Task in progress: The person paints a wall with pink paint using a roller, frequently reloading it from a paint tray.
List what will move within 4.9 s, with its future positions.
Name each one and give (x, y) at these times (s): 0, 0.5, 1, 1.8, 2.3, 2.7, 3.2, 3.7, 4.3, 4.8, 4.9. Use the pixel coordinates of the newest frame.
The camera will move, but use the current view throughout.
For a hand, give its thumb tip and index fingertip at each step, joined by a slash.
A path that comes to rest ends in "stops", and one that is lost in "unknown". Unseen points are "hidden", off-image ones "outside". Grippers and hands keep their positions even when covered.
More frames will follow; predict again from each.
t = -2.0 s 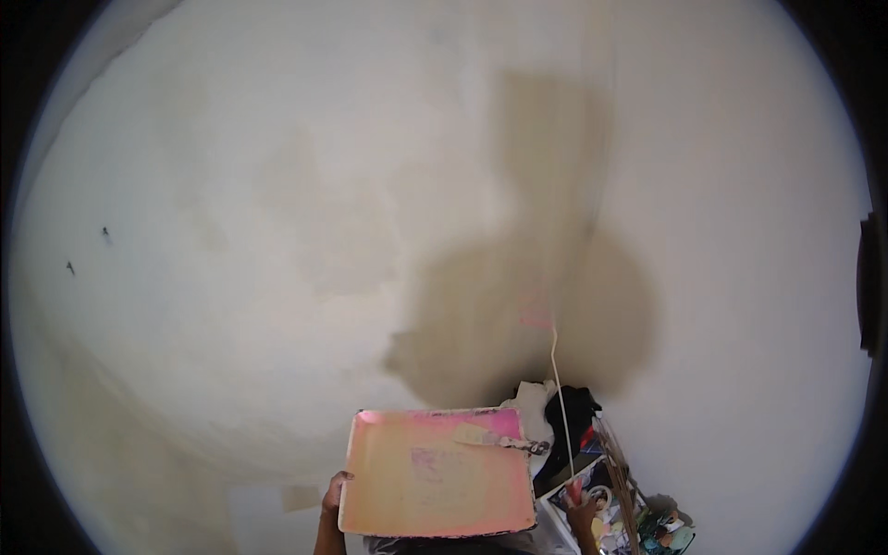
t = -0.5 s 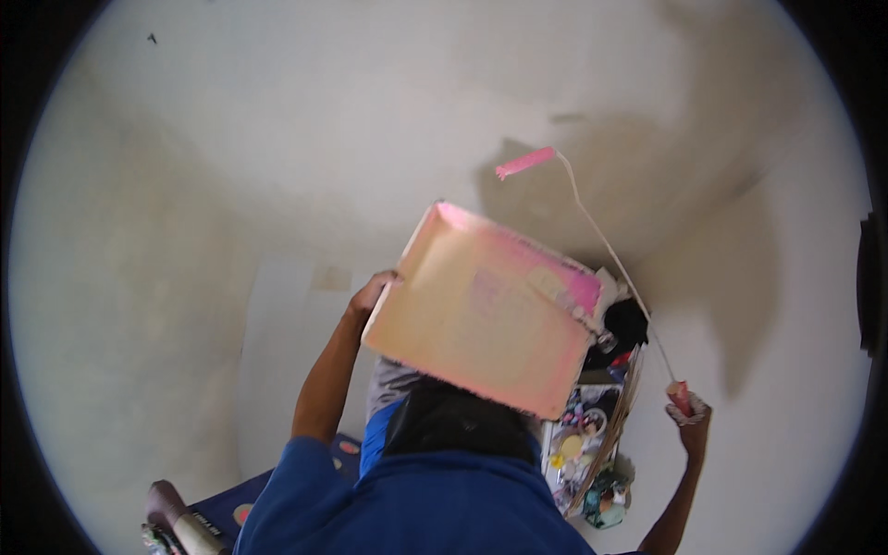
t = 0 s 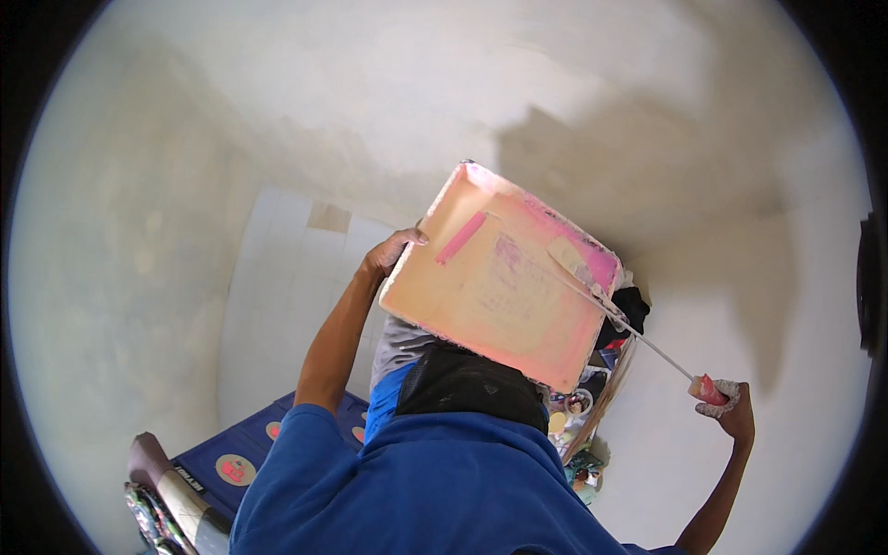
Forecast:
pink paint tray with a brush in it: (499, 275) (499, 278) (500, 280) (503, 279) (502, 280) (500, 281) (501, 280) (502, 272) (507, 267) stops
long-handled pink paint roller: (597, 302) (600, 299) (621, 311) (607, 304) (613, 300) (628, 329) (628, 341) (603, 345) (691, 65) hidden hidden
left hand: (428, 238)/(441, 237) (427, 245)/(437, 232) (423, 243)/(435, 245) (427, 240)/(435, 247) (427, 242)/(435, 247) (425, 242)/(432, 249) stops
right hand: (699, 411)/(707, 391) (725, 386)/(734, 363) (746, 406)/(756, 389) (730, 387)/(735, 371) (747, 374)/(753, 357) (750, 410)/(758, 393) (733, 430)/(742, 415) (673, 447)/(680, 443) (682, 247)/(681, 246) (733, 8)/(724, 16) outside/(723, 4)

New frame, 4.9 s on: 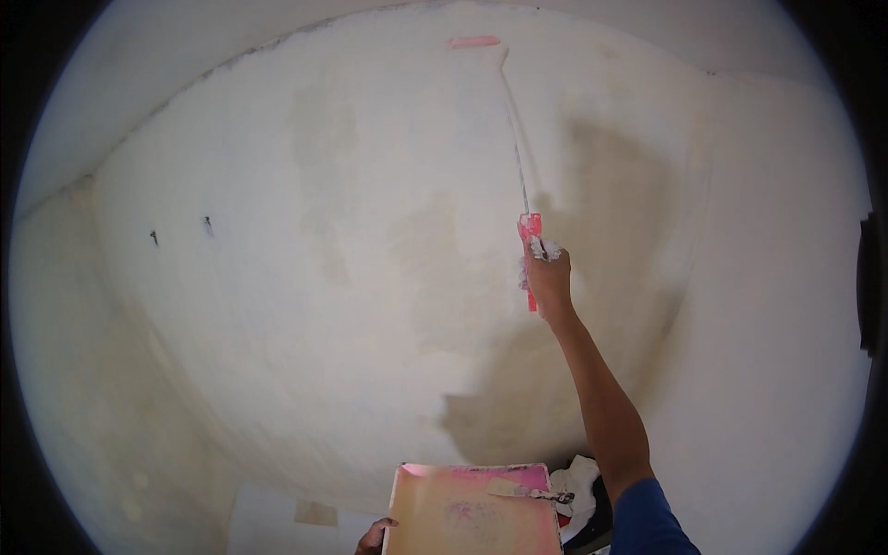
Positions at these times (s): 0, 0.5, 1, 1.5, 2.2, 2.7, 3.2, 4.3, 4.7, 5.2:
long-handled pink paint roller: (519, 169) (508, 171) (508, 166) (505, 228) (490, 254) (472, 144) (487, 288) (541, 238) (534, 263) (561, 273)
right hand: (529, 243)/(528, 259) (512, 247)/(515, 259) (508, 235)/(507, 250) (505, 320)/(505, 326) (492, 338)/(493, 338) (478, 214)/(481, 224) (491, 387)/(490, 391) (539, 326)/(542, 333) (525, 347)/(525, 362) (561, 355)/(559, 364)

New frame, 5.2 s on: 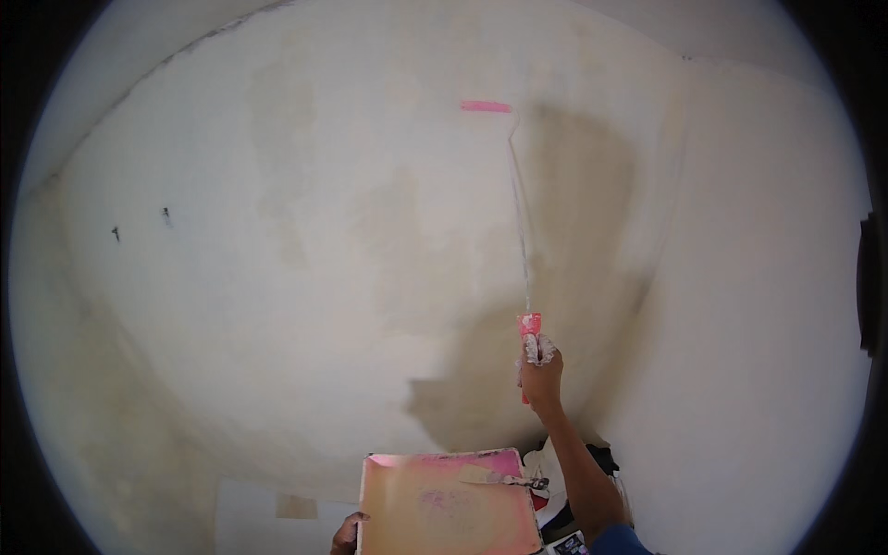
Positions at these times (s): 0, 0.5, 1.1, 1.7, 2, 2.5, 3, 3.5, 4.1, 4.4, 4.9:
long-handled pink paint roller: (523, 250) (534, 122) (570, 219) (560, 213) (568, 135) (550, 271) (592, 175) (566, 236) (488, 269) (478, 209) (454, 180)
right hand: (525, 337)/(523, 347) (544, 183)/(541, 201) (586, 297)/(583, 314) (573, 288)/(570, 302) (574, 191)/(574, 212) (554, 357)/(552, 370) (603, 246)/(599, 260) (567, 322)/(564, 336) (500, 367)/(501, 373) (485, 317)/(485, 323) (459, 273)/(461, 272)

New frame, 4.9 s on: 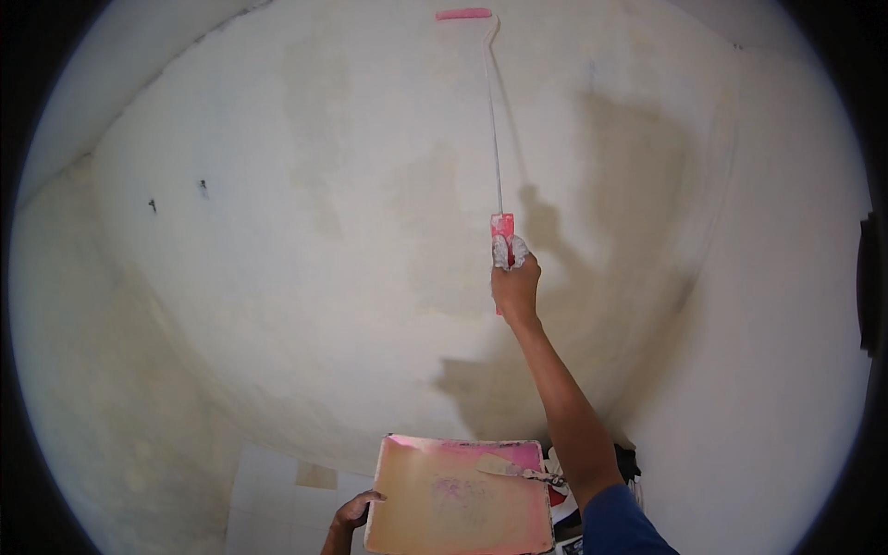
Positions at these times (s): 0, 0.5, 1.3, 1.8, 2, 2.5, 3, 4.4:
long-handled pink paint roller: (495, 158) (488, 107) (449, 140) (451, 244) (513, 263) (556, 415) (530, 465) (567, 479)
right hand: (497, 253)/(500, 253) (491, 186)/(496, 193) (453, 230)/(458, 231) (465, 355)/(467, 352) (537, 418)/(538, 402) (684, 434)/(696, 415) (662, 423)/(667, 408) (693, 427)/(702, 423)

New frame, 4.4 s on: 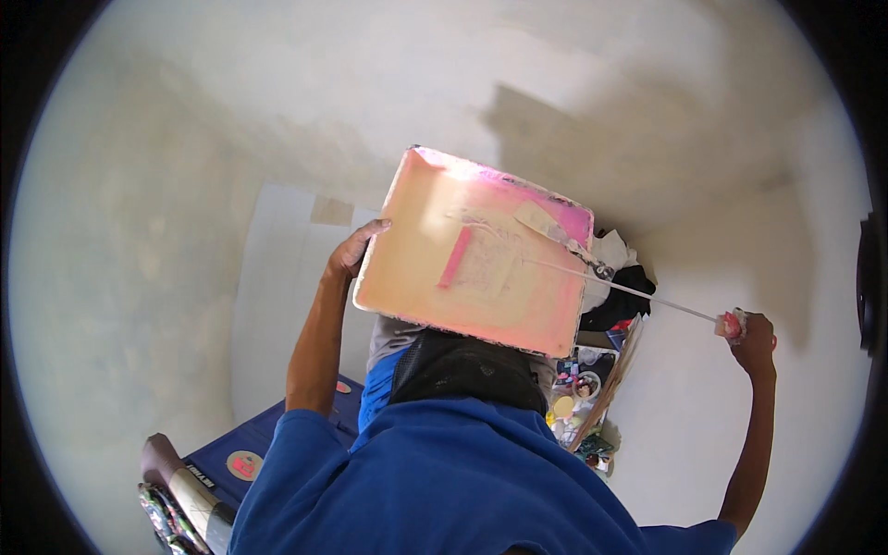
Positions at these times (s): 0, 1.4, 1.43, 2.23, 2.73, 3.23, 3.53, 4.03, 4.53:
long-handled pink paint roller: (597, 280) outside outside hidden hidden outside hidden hidden hidden
right hand: (733, 325)/(741, 330) (563, 98)/(564, 99) (560, 83)/(563, 83) outside unknown

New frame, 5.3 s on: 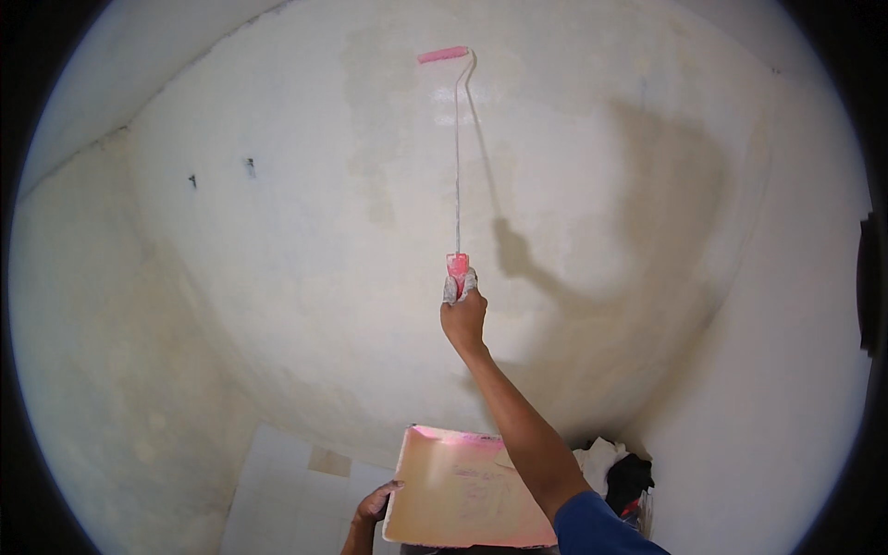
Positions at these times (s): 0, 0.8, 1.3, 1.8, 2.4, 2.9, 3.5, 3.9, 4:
long-handled pink paint roller: (458, 186) (418, 181) (407, 217) (465, 241) (502, 287) (521, 226) (542, 276) (535, 271) (542, 302)
right hand: (450, 291)/(463, 275) (398, 275)/(415, 261) (395, 317)/(409, 305) (447, 340)/(459, 329) (487, 396)/(491, 401) (507, 335)/(521, 320) (528, 380)/(532, 375) (519, 378)/(525, 376) (525, 415)/(534, 413)

